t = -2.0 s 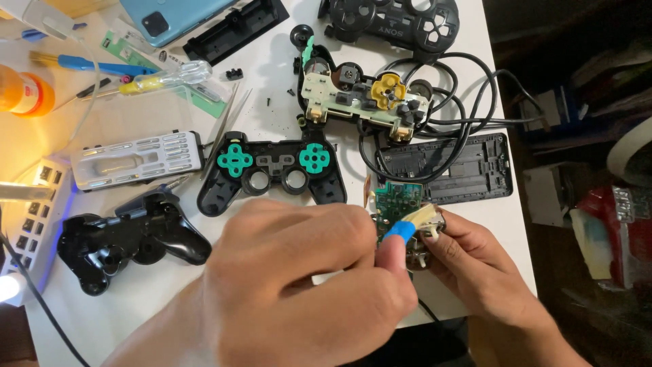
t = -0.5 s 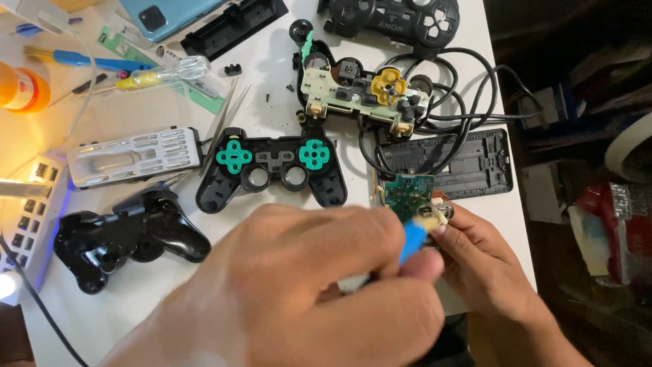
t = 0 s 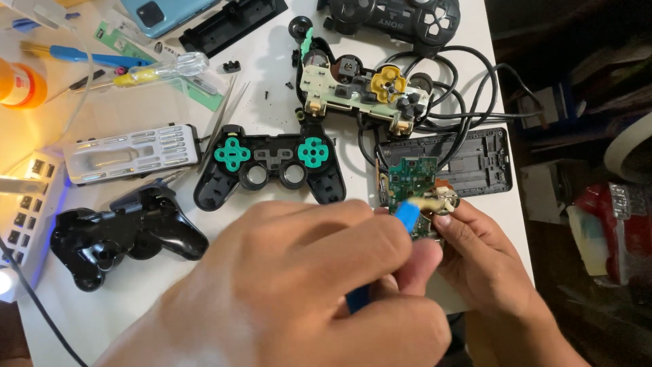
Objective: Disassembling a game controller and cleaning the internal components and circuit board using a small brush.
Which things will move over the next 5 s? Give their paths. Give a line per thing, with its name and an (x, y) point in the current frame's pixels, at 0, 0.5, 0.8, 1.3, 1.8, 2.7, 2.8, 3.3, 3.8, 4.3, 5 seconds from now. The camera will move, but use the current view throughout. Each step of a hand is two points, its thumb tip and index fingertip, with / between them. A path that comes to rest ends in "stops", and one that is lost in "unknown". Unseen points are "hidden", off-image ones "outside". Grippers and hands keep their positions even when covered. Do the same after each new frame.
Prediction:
small blue-handled brush: (405, 217) (423, 229) (427, 224) (451, 239) (334, 292) (354, 290) (341, 294) (407, 223) (418, 218) (304, 311) (394, 210)
green circuit board with joystick modules: (416, 194) (423, 183) (421, 186) (422, 187) (421, 180) (422, 177) (426, 178) (416, 184) (412, 178) (404, 178) (402, 179)
left hand: (397, 257)/(319, 346) (424, 252)/(355, 341) (449, 255)/(385, 323) (494, 305)/(434, 308) (430, 210)/(382, 253) (408, 218)/(397, 244) (408, 203)/(376, 250) (405, 251)/(407, 286) (375, 234)/(394, 275) (381, 212)/(401, 254) (375, 220)/(395, 262)
right hand: (438, 219)/(411, 209) (448, 211)/(408, 188) (449, 223)/(404, 185) (455, 217)/(415, 179) (455, 228)/(417, 179) (446, 229)/(417, 165) (443, 232)/(424, 179) (443, 236)/(417, 178) (440, 234)/(405, 170) (450, 231)/(429, 179) (450, 232)/(428, 184)

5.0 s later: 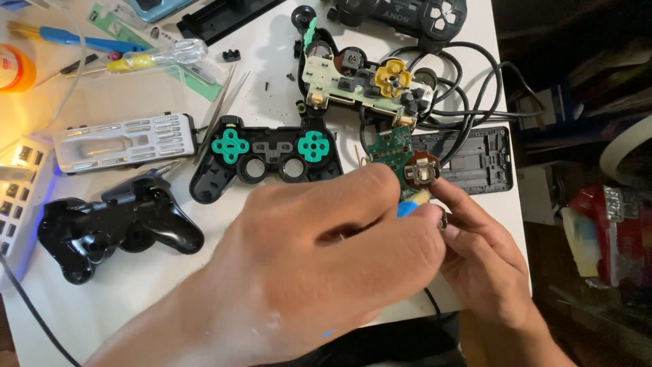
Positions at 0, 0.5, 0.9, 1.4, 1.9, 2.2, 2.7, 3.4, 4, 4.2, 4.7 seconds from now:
small blue-handled brush: (406, 209) (323, 350) (431, 212) (420, 234) (447, 231) (435, 229) (428, 243) (419, 222) (413, 238) (425, 222) (422, 216)
left hand: (386, 219)/(408, 263) (393, 229)/(396, 271) (411, 235)/(412, 276) (384, 236)/(408, 280) (437, 259)/(442, 293) (448, 257)/(453, 279) (453, 275)/(452, 273) (471, 313)/(446, 350) (450, 311)/(431, 347) (467, 300)/(453, 338) (462, 295)/(445, 331)
right hand: (453, 232)/(432, 183) (456, 221)/(441, 172) (458, 221)/(436, 172) (454, 225)/(433, 175) (456, 222)/(436, 170) (466, 227)/(428, 176) (475, 229)/(433, 176) (480, 224)/(447, 178) (458, 229)/(441, 182) (460, 234)/(434, 186) (457, 231)/(438, 182)

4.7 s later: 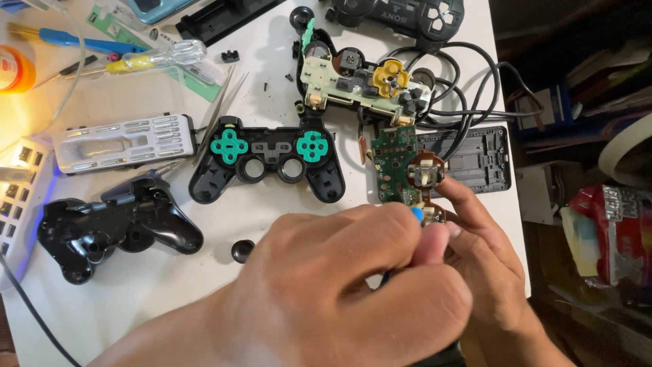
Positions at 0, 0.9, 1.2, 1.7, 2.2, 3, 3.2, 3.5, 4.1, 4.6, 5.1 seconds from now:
small blue-handled brush: (417, 215) (422, 206) (362, 268) (352, 172) (354, 174) (355, 176) (337, 191) (368, 278) (389, 299) (426, 221) (416, 199)
green circuit board with joystick modules: (403, 187) (409, 183) (412, 158) (420, 177) (418, 177) (415, 179) (419, 178) (412, 176) (431, 171) (425, 169) (422, 165)
left hand: (455, 293)/(440, 329) (429, 265)/(423, 298) (437, 236)/(419, 227) (376, 112)/(379, 157) (372, 114)/(382, 155) (368, 122)/(391, 127) (402, 161)/(394, 189) (448, 238)/(393, 250) (467, 264)/(393, 278) (474, 262)/(398, 265) (467, 247)/(398, 243)
right hand: (455, 230)/(436, 183) (457, 227)/(436, 176) (459, 218)/(441, 173) (463, 215)/(446, 164) (460, 217)/(441, 168) (461, 216)/(441, 170) (461, 216)/(442, 169) (464, 219)/(442, 170) (469, 216)/(459, 166) (468, 213)/(448, 160) (465, 213)/(448, 161)

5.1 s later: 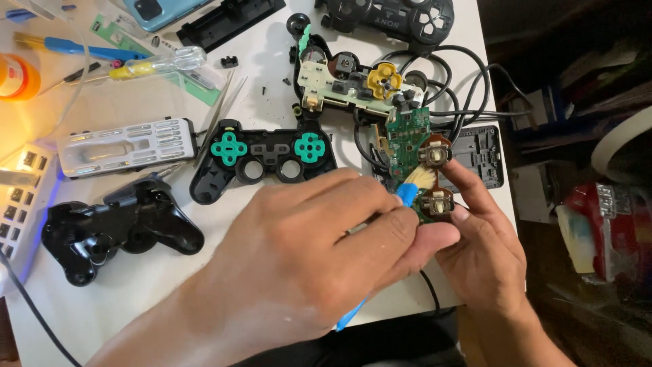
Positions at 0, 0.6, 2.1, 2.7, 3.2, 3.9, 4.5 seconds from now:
small blue-handled brush: (405, 196) (371, 277) (389, 230) (361, 269) (374, 231) (381, 245) (369, 235)
green circuit board with joystick modules: (416, 165) (414, 171) (418, 165) (414, 169) (411, 152) (401, 159) (404, 153)
left hand: (454, 240)/(390, 237) (439, 244)/(383, 254) (401, 240)/(419, 238) (397, 236)/(414, 231) (427, 226)/(441, 197) (437, 241)/(448, 216) (433, 233)/(435, 204)
right hand: (458, 211)/(440, 161) (451, 213)/(437, 160) (455, 213)/(442, 159) (456, 210)/(440, 161) (452, 215)/(446, 163) (447, 221)/(437, 167) (447, 216)/(439, 161)

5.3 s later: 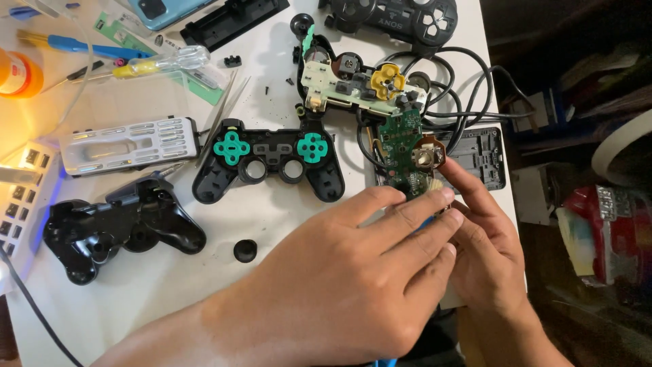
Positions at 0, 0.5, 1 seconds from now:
small blue-handled brush: (426, 223) (411, 217) (405, 204)
left hand: (441, 258)/(438, 246) (432, 240)/(435, 235) (422, 234)/(431, 225)

